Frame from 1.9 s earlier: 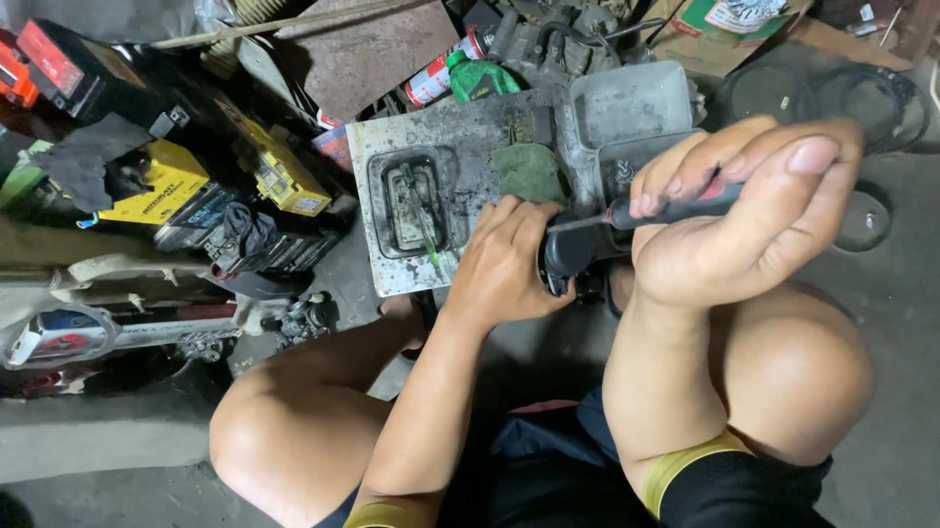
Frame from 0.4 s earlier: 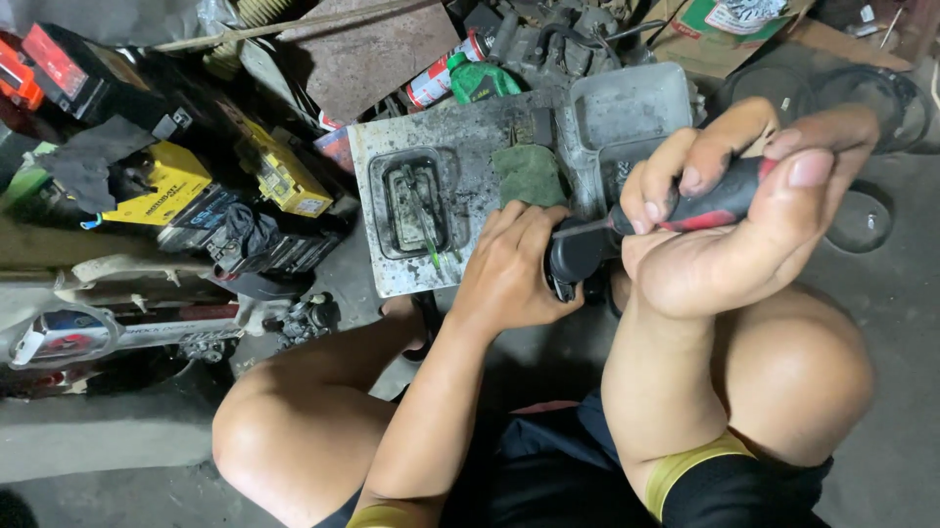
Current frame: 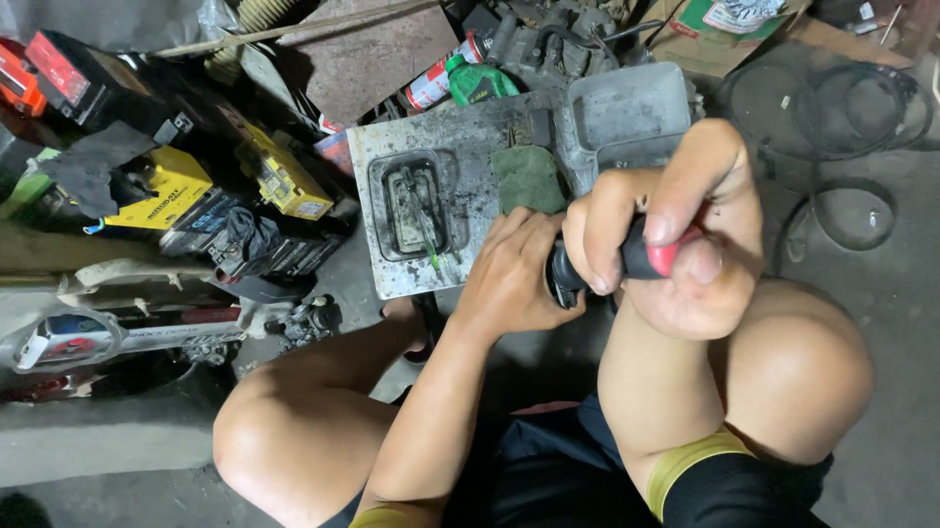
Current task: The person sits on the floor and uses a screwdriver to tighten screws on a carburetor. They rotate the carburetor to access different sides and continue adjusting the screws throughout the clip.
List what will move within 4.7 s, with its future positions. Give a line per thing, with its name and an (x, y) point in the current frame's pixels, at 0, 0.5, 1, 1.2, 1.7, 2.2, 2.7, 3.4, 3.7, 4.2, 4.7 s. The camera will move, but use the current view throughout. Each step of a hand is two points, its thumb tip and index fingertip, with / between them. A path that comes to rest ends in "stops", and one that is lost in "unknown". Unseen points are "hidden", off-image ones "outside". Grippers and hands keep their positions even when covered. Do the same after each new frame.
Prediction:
red and black screwdriver: (637, 255) (720, 237) (708, 280) (670, 259) (700, 260) (641, 231) (662, 233) (649, 228) (651, 222) (645, 214) (644, 212)
carburetor with black cap: (566, 268) (576, 263) (567, 260) (564, 259) (567, 260) (555, 249) (542, 243) (544, 243) (547, 248) stops
left hand: (582, 289)/(571, 228) (583, 289)/(574, 222) (575, 286)/(569, 218) (576, 285)/(565, 219) (579, 284)/(568, 221) (566, 275)/(552, 211) (552, 265)/(539, 203) (555, 267)/(541, 205) (560, 271)/(544, 210) (565, 273)/(553, 213) (565, 274)/(551, 212)
right hand: (698, 261)/(665, 228) (841, 199)/(745, 216) (884, 343)/(745, 279) (789, 221)/(668, 243) (781, 210)/(666, 275) (823, 223)/(697, 201) (783, 256)/(755, 211) (783, 244)/(755, 194) (804, 229)/(723, 185) (772, 214)/(698, 170) (784, 200)/(721, 164)

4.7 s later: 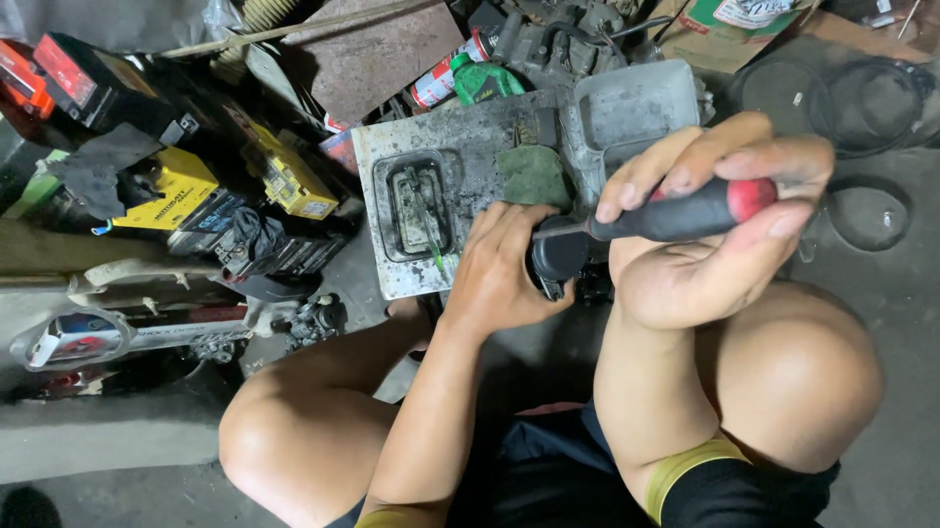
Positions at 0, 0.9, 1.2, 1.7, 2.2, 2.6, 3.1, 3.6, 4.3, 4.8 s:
red and black screwdriver: (649, 220) (657, 246) (631, 222) (626, 228) (644, 232) (655, 244) (621, 252) (629, 196) (648, 204) (710, 222)
carburetor with black cap: (557, 254) (557, 254) (558, 256) (557, 257) (543, 251) (544, 253) (549, 258) (572, 262) (578, 261) (600, 273)
left hand: (570, 276)/(556, 214) (570, 279)/(553, 214) (569, 276)/(555, 214) (568, 281)/(554, 217) (553, 275)/(538, 212) (556, 274)/(539, 212) (559, 280)/(543, 218) (577, 286)/(561, 223) (583, 284)/(571, 220) (606, 295)/(593, 231)
right hand: (796, 211)/(730, 172) (828, 306)/(762, 204) (781, 234)/(694, 169) (760, 208)/(655, 190) (789, 230)/(719, 188) (805, 291)/(690, 202) (766, 273)/(684, 194) (728, 158)/(717, 131) (788, 186)/(715, 140) (859, 204)/(751, 170)

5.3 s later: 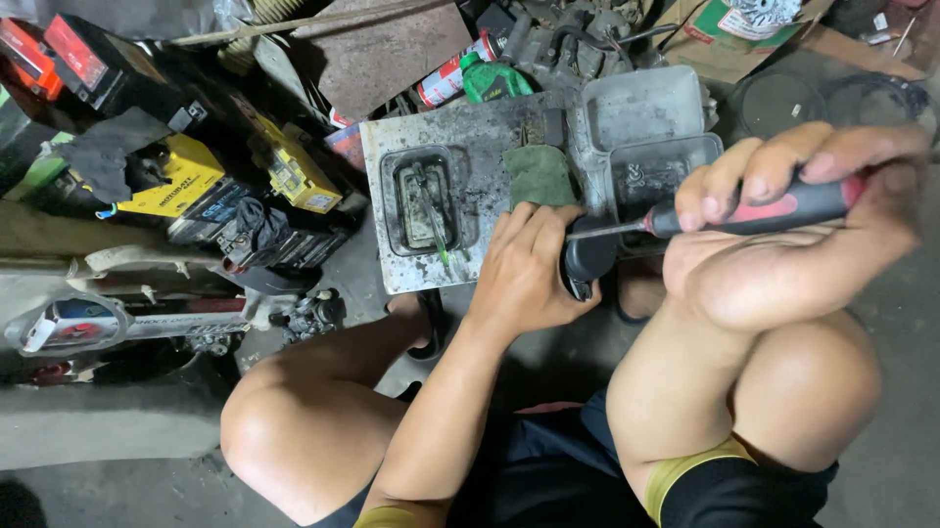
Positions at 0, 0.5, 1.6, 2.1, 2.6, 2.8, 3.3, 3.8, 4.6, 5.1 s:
red and black screwdriver: (720, 219) (736, 215) (714, 243) (668, 244) (635, 205) (655, 200) (655, 199) (644, 180) (644, 203) (648, 212)
carburetor with black cap: (589, 255) (582, 256) (575, 247) (566, 247) stops
left hand: (591, 274)/(580, 215) (589, 276)/(572, 219) (586, 270)/(568, 209) (580, 272)/(562, 211) (574, 264)/(552, 205) (577, 269)/(559, 210) (576, 268)/(556, 209) (570, 263)/(547, 204) (574, 263)/(547, 202) (577, 267)/(554, 209)
right hand: (890, 189)/(812, 172) (847, 174)/(769, 198) (896, 322)/(824, 160) (772, 271)/(755, 223) (731, 209)/(713, 168) (780, 176)/(679, 155) (787, 174)/(693, 158) (791, 167)/(701, 92) (773, 206)/(677, 165) (779, 213)/(683, 176)

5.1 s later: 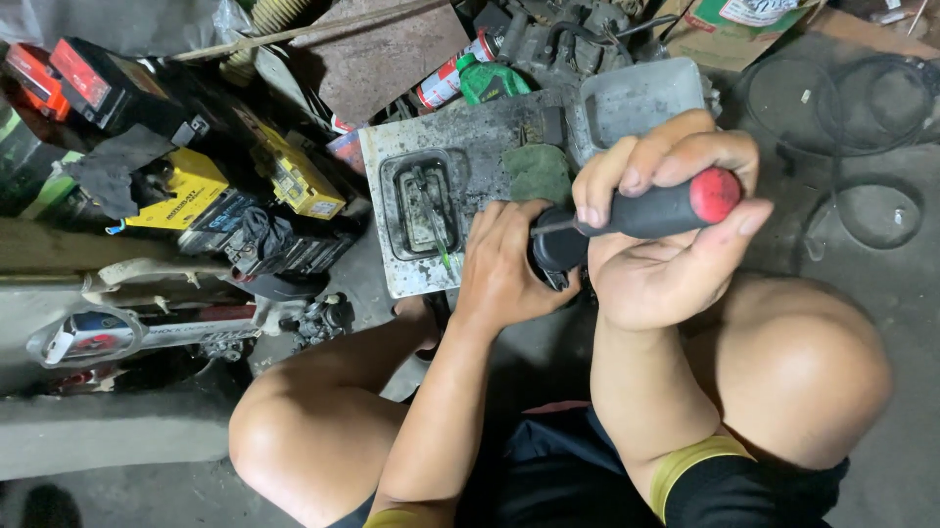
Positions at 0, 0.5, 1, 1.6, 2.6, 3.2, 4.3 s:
red and black screwdriver: (632, 214) (644, 228) (631, 235) (643, 224) (640, 234) (585, 197) (559, 204)
left hand: (575, 267)/(549, 209) (576, 270)/(554, 211) (577, 268)/(552, 209) (576, 265)/(552, 210) (576, 273)/(552, 214) (567, 268)/(539, 207) (556, 257)/(526, 204)
right hand: (762, 213)/(667, 176) (784, 237)/(685, 175) (687, 269)/(707, 208) (764, 224)/(676, 199) (718, 240)/(702, 170) (545, 204)/(608, 135) (585, 209)/(564, 144)

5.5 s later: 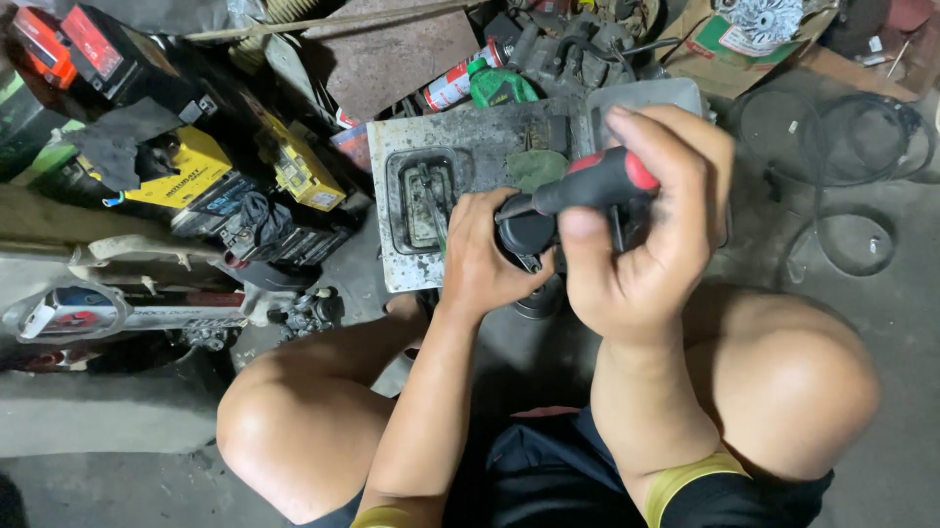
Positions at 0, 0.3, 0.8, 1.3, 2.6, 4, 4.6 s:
red and black screwdriver: (573, 188) (556, 190) (524, 185) (502, 162) (601, 177) (530, 165) (549, 153)
carburetor with black cap: (526, 230) (526, 226) (507, 208) (504, 203) (545, 220) (512, 203) (507, 203)
left hand: (546, 246)/(515, 191) (549, 240)/(517, 187) (529, 221)/(495, 173) (534, 217)/(491, 167) (573, 240)/(537, 182) (543, 222)/(500, 168) (536, 216)/(494, 169)
right hand: (584, 215)/(617, 118) (588, 215)/(601, 127) (538, 205)/(562, 173) (524, 174)/(570, 144) (639, 181)/(638, 120) (511, 174)/(556, 123) (578, 168)/(639, 39)

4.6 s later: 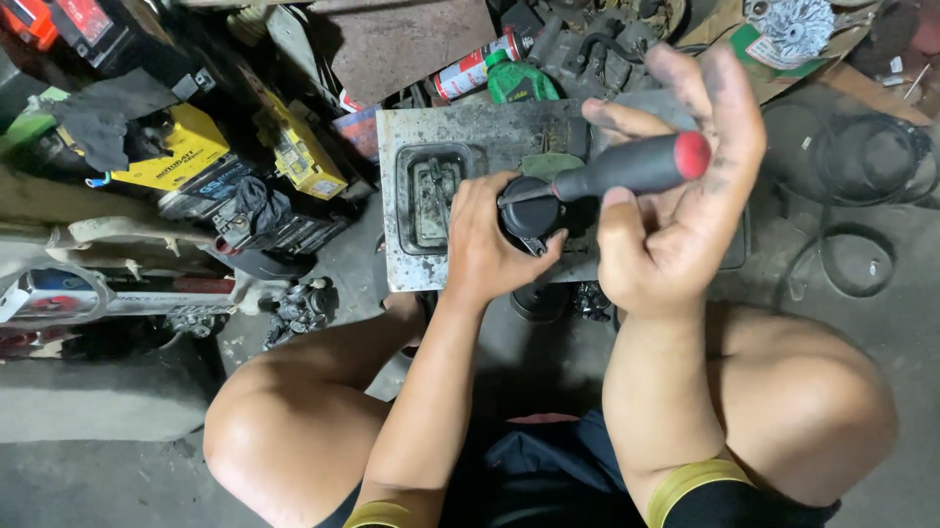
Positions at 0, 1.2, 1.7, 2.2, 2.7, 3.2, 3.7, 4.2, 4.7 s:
red and black screwdriver: (599, 176) (588, 187) (604, 173) (608, 201) (589, 192) (590, 197) (602, 139) (637, 132) (526, 174)
right hand: (626, 193)/(724, 64) (601, 208)/(668, 118) (631, 181)/(729, 109) (640, 219)/(703, 181) (634, 205)/(674, 125) (597, 208)/(628, 155) (595, 151)/(651, 100) (574, 154)/(574, 150) (528, 198)/(547, 200)

